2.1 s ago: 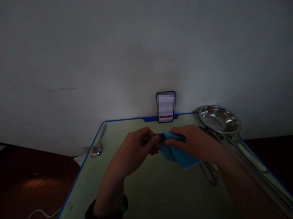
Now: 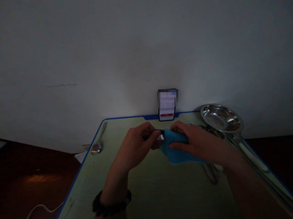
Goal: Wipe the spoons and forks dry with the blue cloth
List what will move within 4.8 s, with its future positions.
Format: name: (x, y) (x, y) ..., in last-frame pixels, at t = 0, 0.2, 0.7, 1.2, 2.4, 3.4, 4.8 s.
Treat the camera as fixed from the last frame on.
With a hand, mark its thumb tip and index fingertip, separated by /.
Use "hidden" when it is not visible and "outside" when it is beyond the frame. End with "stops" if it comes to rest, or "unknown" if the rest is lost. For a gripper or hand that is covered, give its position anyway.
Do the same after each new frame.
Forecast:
blue cloth: (179, 150) (181, 148) (173, 142) (173, 136) (186, 155) (189, 161) (189, 164)
fork with white handle: (164, 136) (165, 135) (159, 132) (160, 131) (167, 137) (168, 139) (166, 142)
left hand: (161, 132)/(157, 138) (160, 131)/(156, 137) (158, 129)/(154, 135) (159, 129)/(156, 134) (165, 135)/(162, 140) (165, 138)/(163, 143) (164, 146)/(164, 157)
right hand: (172, 146)/(169, 133) (170, 136)/(172, 133) (171, 138)/(165, 126) (169, 138)/(171, 129) (171, 138)/(175, 140) (170, 141)/(174, 141) (169, 145)/(174, 146)

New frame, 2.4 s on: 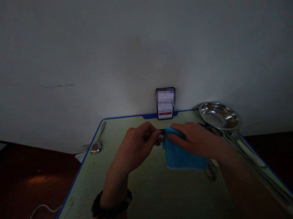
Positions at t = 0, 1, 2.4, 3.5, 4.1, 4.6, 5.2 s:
blue cloth: (183, 153) (187, 159) (186, 162) (186, 162) (183, 161) (189, 159) (188, 160)
fork with white handle: (164, 135) (165, 138) (163, 140) (164, 144) (161, 140) (164, 141) (164, 141)
left hand: (162, 133)/(159, 138) (162, 136)/(161, 142) (161, 144)/(162, 155) (160, 145)/(156, 156) (158, 141)/(154, 152) (157, 147)/(159, 139) (159, 147)/(161, 140)
right hand: (169, 137)/(173, 138) (167, 140)/(171, 140) (167, 143)/(171, 144) (167, 144)/(171, 146) (167, 147)/(169, 144) (170, 142)/(174, 145) (170, 143)/(174, 146)

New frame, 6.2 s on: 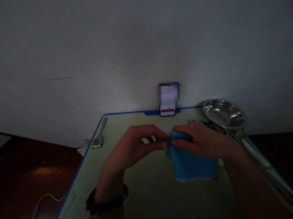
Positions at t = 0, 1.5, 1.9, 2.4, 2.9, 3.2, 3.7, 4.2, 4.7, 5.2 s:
blue cloth: (191, 161) (188, 160) (187, 160) (194, 160) (203, 161) (201, 163) (193, 165) (187, 162) (206, 163) (184, 162)
fork with white handle: (168, 142) (164, 138) (163, 138) (167, 139) (170, 140) (169, 143) (169, 145) (164, 142) (166, 140) (166, 125)
left hand: (167, 148)/(170, 139) (165, 138)/(158, 149) (161, 137)/(153, 148) (151, 136)/(144, 148) (155, 140)/(156, 143) (161, 140)/(158, 153) (170, 143)/(164, 157) (164, 140)/(157, 154) (153, 139)/(150, 150) (162, 121)/(162, 129)
right hand: (173, 142)/(176, 143) (169, 142)/(174, 144) (169, 142)/(174, 144) (176, 145)/(177, 145) (185, 146)/(181, 144) (181, 148)/(177, 145) (172, 147)/(177, 149) (169, 146)/(173, 147) (186, 149)/(181, 142) (170, 137)/(172, 140)

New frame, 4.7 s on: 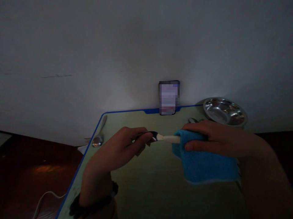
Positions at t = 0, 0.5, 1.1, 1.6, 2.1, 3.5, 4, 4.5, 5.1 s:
blue cloth: (206, 161) (183, 160) (194, 168) (160, 169) (165, 174) (176, 165) (175, 164) (175, 165) (168, 168)
fork with white handle: (166, 138) (166, 123) (167, 133) (154, 133) (157, 138) (160, 137) (161, 135) (161, 136) (158, 136)
left hand: (152, 137)/(150, 148) (162, 119)/(162, 127) (166, 125)/(163, 135) (155, 122)/(156, 125) (161, 139)/(164, 135) (159, 139)/(161, 133) (157, 133)/(159, 126) (160, 136)/(160, 133) (160, 132)/(156, 135)
right hand: (186, 147)/(181, 140) (170, 135)/(172, 138) (171, 146)/(172, 144) (159, 143)/(156, 144) (160, 152)/(161, 152) (167, 144)/(167, 149) (166, 143)/(164, 146) (165, 145)/(161, 148) (161, 147)/(158, 147)

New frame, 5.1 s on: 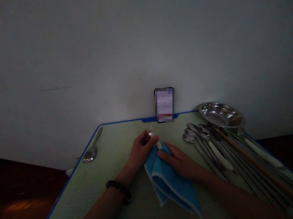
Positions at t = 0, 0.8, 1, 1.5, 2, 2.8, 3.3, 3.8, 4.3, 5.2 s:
blue cloth: (169, 178) (174, 178) (174, 175) (168, 175) (166, 180) (167, 183) (166, 179) (162, 176) (166, 182) (163, 184)
fork with white handle: (157, 142) (163, 143) (163, 142) (157, 139) (156, 143) (159, 146) (157, 144) (151, 138) (157, 146) (149, 142)
left hand: (158, 137)/(154, 141) (160, 144)/(160, 147) (161, 143)/(160, 147) (158, 139)/(154, 143) (155, 136)/(152, 143) (157, 139)/(154, 146) (151, 133)/(149, 142) (147, 131)/(147, 136) (158, 141)/(161, 136) (147, 130)/(149, 134)
right hand: (159, 152)/(157, 155) (161, 151)/(162, 158) (163, 147)/(163, 156) (160, 150)/(157, 153) (158, 151)/(157, 158) (161, 149)/(162, 159) (159, 151)/(159, 156) (159, 150)/(159, 146) (157, 155)/(157, 156) (156, 156)/(156, 160)

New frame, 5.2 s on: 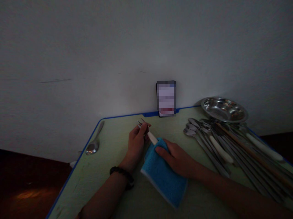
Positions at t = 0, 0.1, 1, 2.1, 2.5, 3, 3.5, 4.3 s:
blue cloth: (164, 174) (165, 175) (163, 172) (165, 137) (167, 133) (164, 138) (169, 155) (168, 158)
fork with white handle: (151, 135) (152, 136) (149, 135) (146, 128) (144, 123) (151, 123) (156, 128) (154, 128)
left hand: (148, 123)/(150, 127) (151, 125)/(153, 129) (141, 121)/(148, 126) (145, 129)/(148, 133) (147, 130)/(151, 132) (155, 132)/(152, 123) (158, 135)/(159, 140) (155, 131)/(151, 141)
right hand: (157, 148)/(157, 152) (156, 152)/(158, 156) (157, 148)/(159, 152) (180, 123)/(168, 121) (184, 122)/(171, 119) (176, 127)/(171, 117) (170, 134)/(166, 126) (169, 137)/(167, 125)

